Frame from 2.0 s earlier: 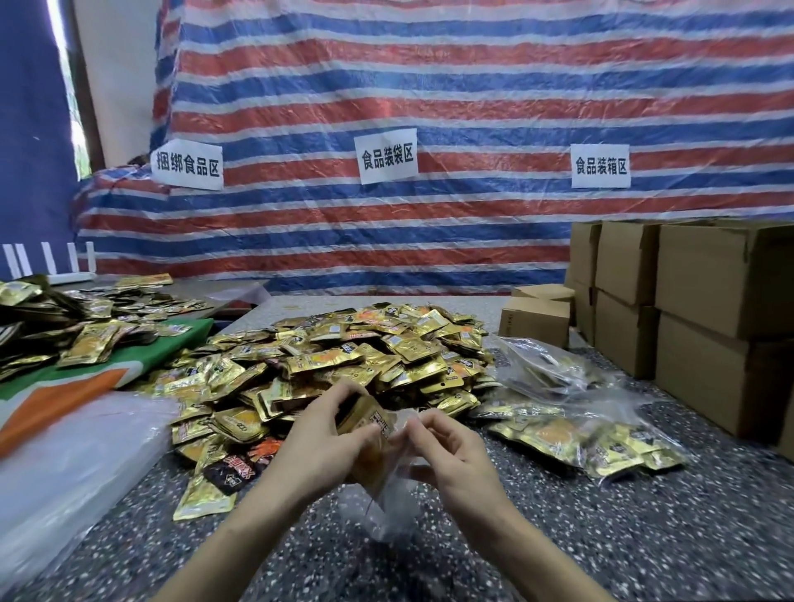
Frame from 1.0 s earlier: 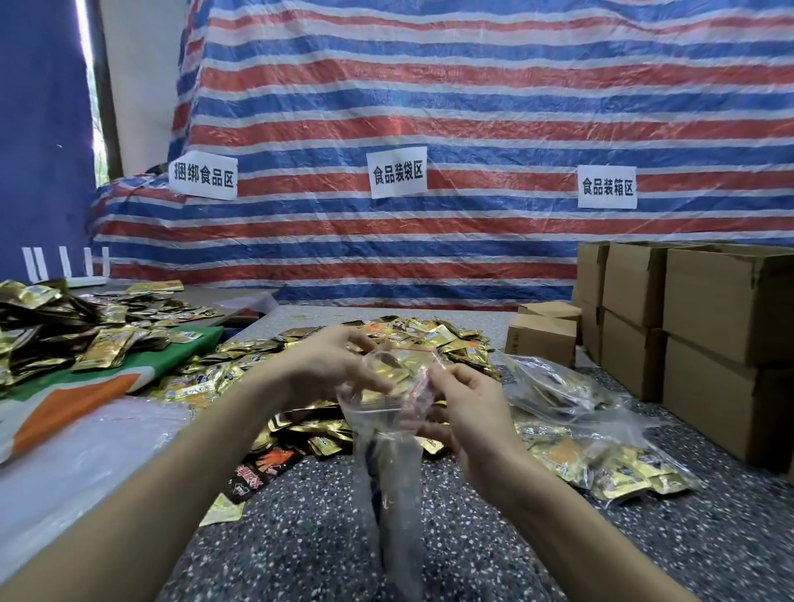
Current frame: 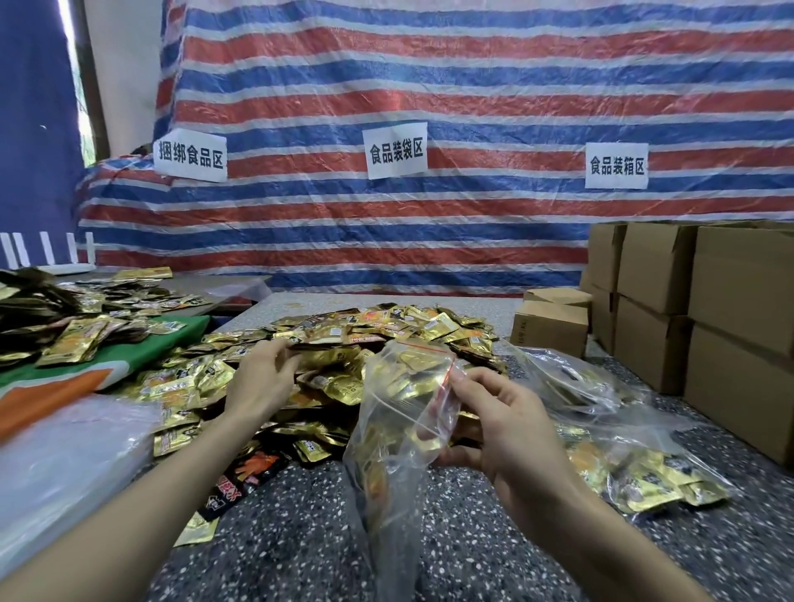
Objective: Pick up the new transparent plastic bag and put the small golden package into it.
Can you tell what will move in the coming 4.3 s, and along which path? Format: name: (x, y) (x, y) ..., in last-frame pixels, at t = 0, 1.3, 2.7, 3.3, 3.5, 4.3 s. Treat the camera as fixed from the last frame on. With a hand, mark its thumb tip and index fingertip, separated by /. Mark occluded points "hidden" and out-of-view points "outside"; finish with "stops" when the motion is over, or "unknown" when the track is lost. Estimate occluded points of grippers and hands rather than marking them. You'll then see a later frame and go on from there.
clear zip bag with red seal line: (395, 462) (400, 524) (391, 485) (385, 486) (386, 485) (373, 475)
small golden package bundle: (386, 499) (422, 593) (400, 547) (384, 559) (384, 557) (357, 539)
small golden package bundle: (323, 359) (386, 407) (410, 494) (410, 497) (410, 495) (391, 499)
left hand: (298, 353)/(294, 348) (392, 321)/(356, 367) (351, 377)/(334, 391) (343, 379)/(361, 367) (338, 378)/(353, 368) (312, 366)/(323, 355)
right hand: (447, 373)/(436, 405) (398, 375)/(385, 402) (436, 453)/(427, 377) (471, 474)/(399, 442) (460, 451)/(419, 439) (505, 403)/(433, 383)

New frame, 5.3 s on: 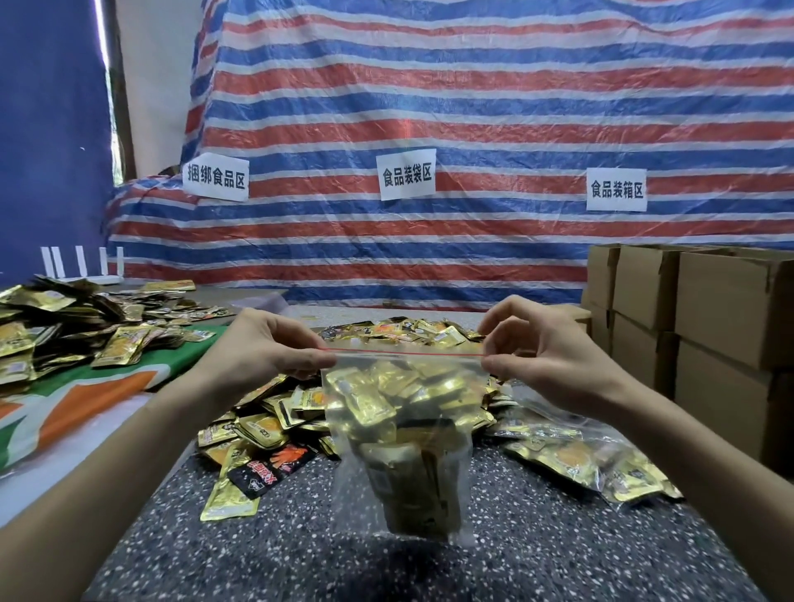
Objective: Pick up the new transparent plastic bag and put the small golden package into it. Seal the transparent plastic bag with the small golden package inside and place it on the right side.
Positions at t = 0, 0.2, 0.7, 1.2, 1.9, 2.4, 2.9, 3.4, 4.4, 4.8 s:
clear zip bag with red seal line: (404, 447) (409, 457) (412, 463) (404, 468) (409, 469) (405, 460) (407, 458) (399, 457) (500, 354) (527, 304)
small golden package bundle: (404, 489) (411, 501) (413, 508) (407, 514) (411, 514) (411, 504) (409, 502) (393, 503) (484, 383) (531, 313)
small golden package bundle: (437, 469) (443, 482) (441, 475) (437, 477) (437, 478) (439, 478) (440, 476) (425, 475) (515, 371) (551, 308)
left hand: (335, 365)/(330, 363) (344, 376)/(338, 374) (374, 366)/(367, 365) (362, 373)/(361, 371) (363, 365)/(357, 368) (358, 360)/(355, 363) (353, 360)/(350, 363) (338, 362)/(336, 365) (449, 384)/(435, 348) (453, 428)/(458, 415)
right hand: (482, 367)/(482, 339) (485, 373)/(480, 351) (368, 369)/(374, 351) (358, 367)/(360, 370) (364, 362)/(372, 369) (424, 374)/(433, 382) (460, 378)/(466, 385) (483, 387)/(491, 396) (495, 392)/(505, 365) (541, 328)/(549, 307)

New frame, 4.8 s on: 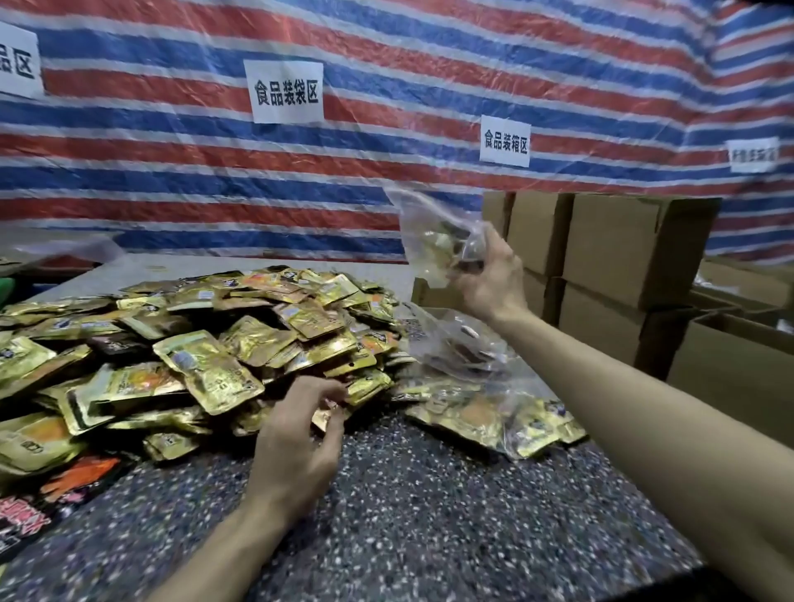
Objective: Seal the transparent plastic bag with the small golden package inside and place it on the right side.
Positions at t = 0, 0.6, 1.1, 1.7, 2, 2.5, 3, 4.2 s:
clear zip bag with red seal line: (437, 238) (430, 338) (451, 340) stops
clear zip bag: hidden hidden hidden hidden hidden outside (210, 405) (289, 471)
left hand: (342, 405)/(350, 387) (337, 407)/(344, 400) (291, 378)/(306, 401) (28, 463)/(31, 435) outside outside (295, 400)/(305, 395) (322, 450)/(312, 464)
right hand: (450, 270)/(460, 244) (419, 307)/(415, 301) (321, 392)/(318, 390) (320, 402)/(317, 400) (318, 406)/(313, 404) (319, 405)/(314, 402) (337, 372)/(323, 416) (303, 416)/(324, 449)

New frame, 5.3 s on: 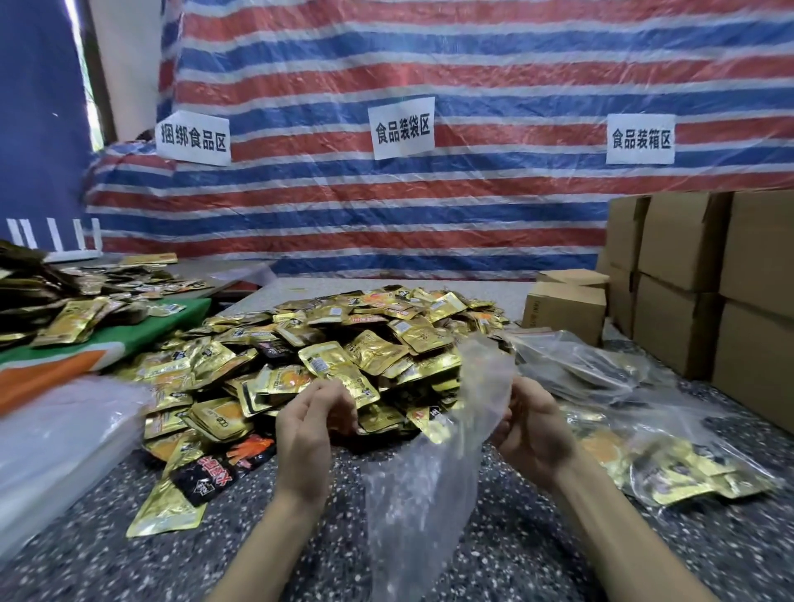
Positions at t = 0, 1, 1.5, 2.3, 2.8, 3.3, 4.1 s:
clear zip bag: (434, 478) (411, 506) (400, 512) (393, 486) (408, 436) (441, 428) (461, 446)
small golden package bundle: (337, 372) (350, 360) (363, 389) (374, 409) (402, 422) (428, 467) (455, 490)
left hand: (340, 383)/(351, 408) (308, 334)/(305, 329) (347, 342)/(342, 338) (361, 355)/(357, 356) (426, 361)/(406, 327) (407, 338)/(401, 327) (399, 372)/(405, 341)
right hand: (489, 370)/(488, 388) (433, 416)/(432, 437) (425, 418)/(437, 443) (410, 414)/(415, 442) (442, 327)/(428, 357) (493, 349)/(474, 372) (503, 363)/(487, 382)

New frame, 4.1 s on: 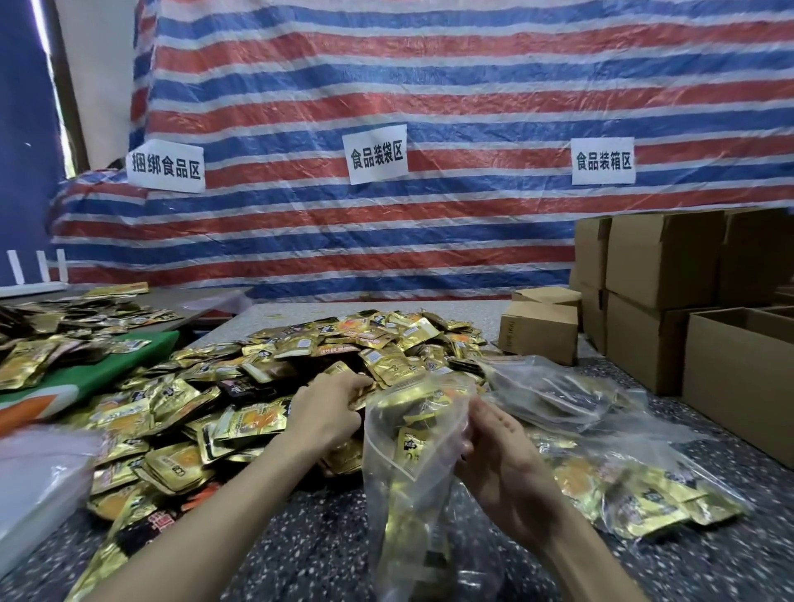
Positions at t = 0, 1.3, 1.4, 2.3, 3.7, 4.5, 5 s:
clear zip bag: (422, 490) (424, 528) (427, 528) (472, 546) (442, 531) (422, 597) (409, 546)
small golden package bundle: (416, 540) (423, 563) (428, 564) (489, 594) (481, 563) outside outside
small golden package bundle: hidden (383, 394) (391, 405) (432, 459) (412, 540) outside outside
left hand: (369, 405)/(374, 373) (368, 343)/(385, 342) (377, 357)/(393, 353) (410, 386)/(401, 419) (393, 418)/(396, 422) (320, 413)/(342, 424) (296, 392)/(326, 375)
right hand: (461, 401)/(450, 418) (464, 419)/(452, 437) (464, 417)/(451, 439) (487, 420)/(463, 435) (496, 448)/(479, 406) (521, 484)/(519, 484) (548, 417)/(538, 417)

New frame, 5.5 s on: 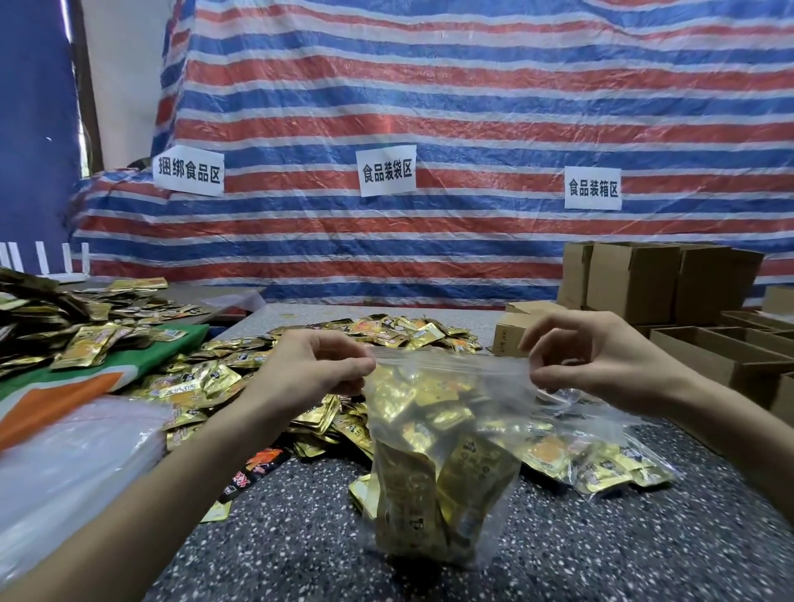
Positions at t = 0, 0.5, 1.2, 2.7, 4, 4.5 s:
clear zip bag: (443, 456) (453, 461) (433, 476) (455, 466) (475, 474) (556, 292)
small golden package bundle: (476, 489) (477, 486) (456, 482) (482, 493) (497, 492) (576, 315)
small golden package bundle: (407, 500) (418, 510) (414, 525) (415, 512) (425, 505) (516, 319)
left hand: (372, 366)/(374, 366) (390, 373)/(393, 373) (408, 371)/(405, 380) (389, 370)/(397, 381) (446, 366)/(455, 372) (448, 395)/(463, 412)
right hand: (534, 381)/(524, 355) (471, 377)/(457, 340) (401, 374)/(403, 378) (526, 396)/(529, 401) (474, 503)/(472, 462) (563, 314)/(558, 313)

